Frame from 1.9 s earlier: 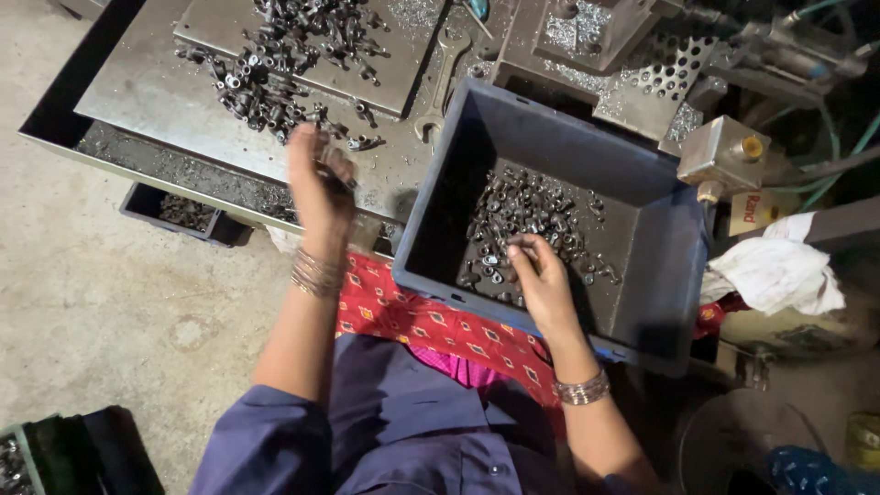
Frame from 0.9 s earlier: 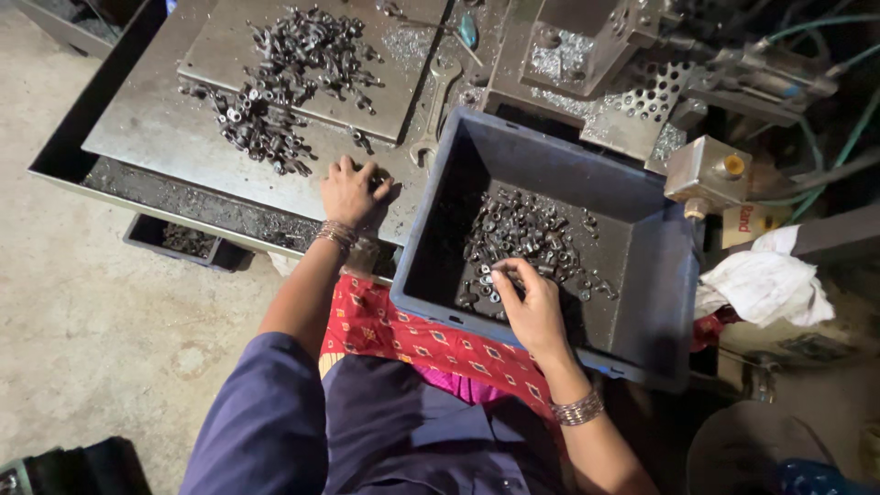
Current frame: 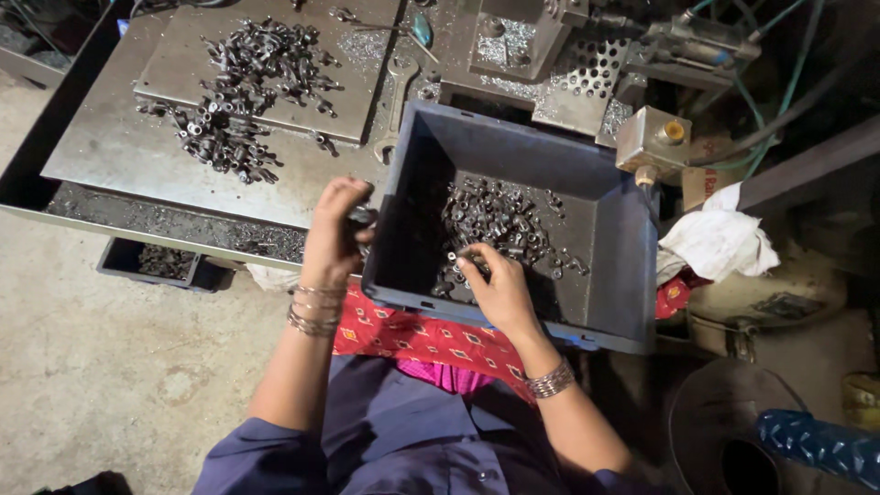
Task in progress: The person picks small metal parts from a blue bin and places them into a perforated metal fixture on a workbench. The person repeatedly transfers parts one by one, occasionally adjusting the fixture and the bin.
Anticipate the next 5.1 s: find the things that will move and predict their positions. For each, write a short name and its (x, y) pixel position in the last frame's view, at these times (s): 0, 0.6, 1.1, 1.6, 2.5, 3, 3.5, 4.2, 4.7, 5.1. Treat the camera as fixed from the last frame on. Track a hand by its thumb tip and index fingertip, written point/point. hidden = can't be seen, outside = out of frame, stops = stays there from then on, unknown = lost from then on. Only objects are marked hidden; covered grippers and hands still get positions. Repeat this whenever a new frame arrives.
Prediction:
handful of small metal parts: (362, 217) (441, 240) (435, 242) (435, 246) (436, 250) (433, 250) (432, 246) (435, 230) (448, 252) (452, 260)
small metal eyelet parts: (461, 258) (469, 256) (544, 182) (588, 62) (603, 94) (616, 31) (623, 26) hidden hidden hidden
pair of shiny metal eyelet parts: hidden hidden hidden (607, 7) (530, 159) (472, 221) stops
left hand: (353, 184)/(353, 189) (448, 268)/(445, 250) (446, 264)/(442, 250) (448, 262)/(443, 251) (450, 267)/(445, 256) (448, 269)/(444, 254) (448, 265)/(442, 251) (449, 264)/(449, 225) (455, 282)/(447, 203) (456, 280)/(462, 232)
right hand: (462, 262)/(465, 254) (462, 261)/(467, 250) (555, 155)/(555, 162) (611, 2)/(598, 23) (587, 93)/(590, 107) (619, 14)/(620, 14) (625, 83)/(657, 51) (679, 159)/(673, 127) (454, 247)/(454, 237) (485, 239)/(479, 239)

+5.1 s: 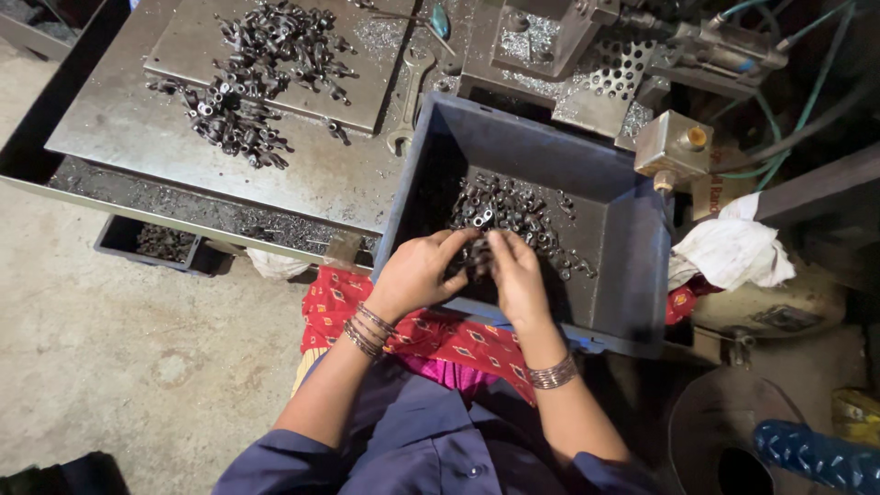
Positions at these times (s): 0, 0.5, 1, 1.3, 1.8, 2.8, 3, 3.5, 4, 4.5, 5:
small dark metal eyelet parts: (480, 253) (468, 253) (477, 263) (474, 264) (472, 264) (472, 265) (472, 265) (470, 263) (608, 83) (621, 90) (631, 39)
left hand: (464, 277)/(472, 229) (461, 262)/(463, 233) (456, 255)/(454, 218) (457, 254)/(455, 223) (457, 254)/(456, 226) (457, 252)/(455, 227) (457, 253)/(456, 227) (457, 252)/(456, 226) (457, 261)/(455, 227) stops
right hand: (493, 237)/(487, 237) (475, 250)/(466, 236) (481, 245)/(473, 243) (475, 245)/(468, 243) (472, 247)/(464, 246) (471, 247)/(465, 246) (471, 247)/(465, 247) (469, 246)/(463, 246) (634, 41)/(614, 52) (619, 66)/(625, 87) (636, 20)/(642, 17)

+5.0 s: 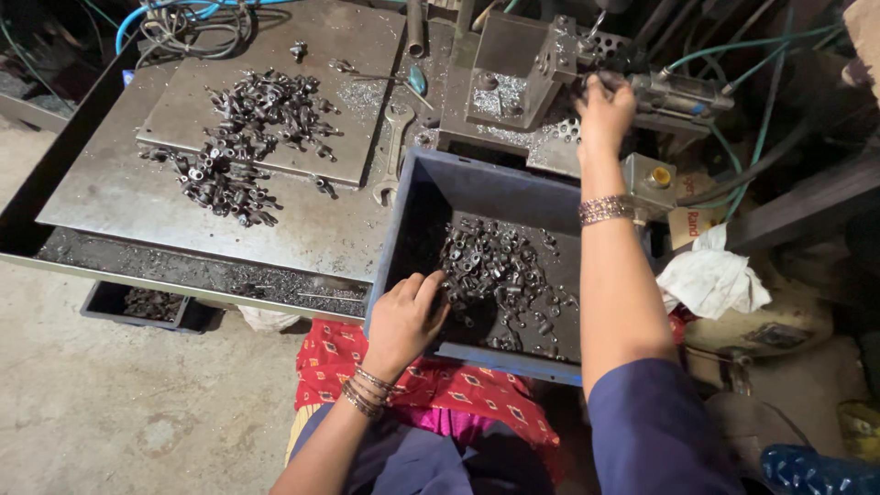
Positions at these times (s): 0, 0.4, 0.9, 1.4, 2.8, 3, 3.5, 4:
left hand: (445, 303)/(439, 273) (444, 306)/(437, 274) (444, 298)/(435, 267) (455, 299)/(443, 251) (464, 327)/(458, 255) (461, 314)/(460, 266) (455, 304)/(452, 272) (452, 301)/(449, 275)
right hand: (594, 70)/(599, 67) (605, 94)/(613, 76) (674, 193)/(660, 173) (559, 257)/(553, 230) (486, 297)/(483, 274) (493, 293)/(487, 272) (491, 293)/(488, 273) (486, 297)/(483, 276)

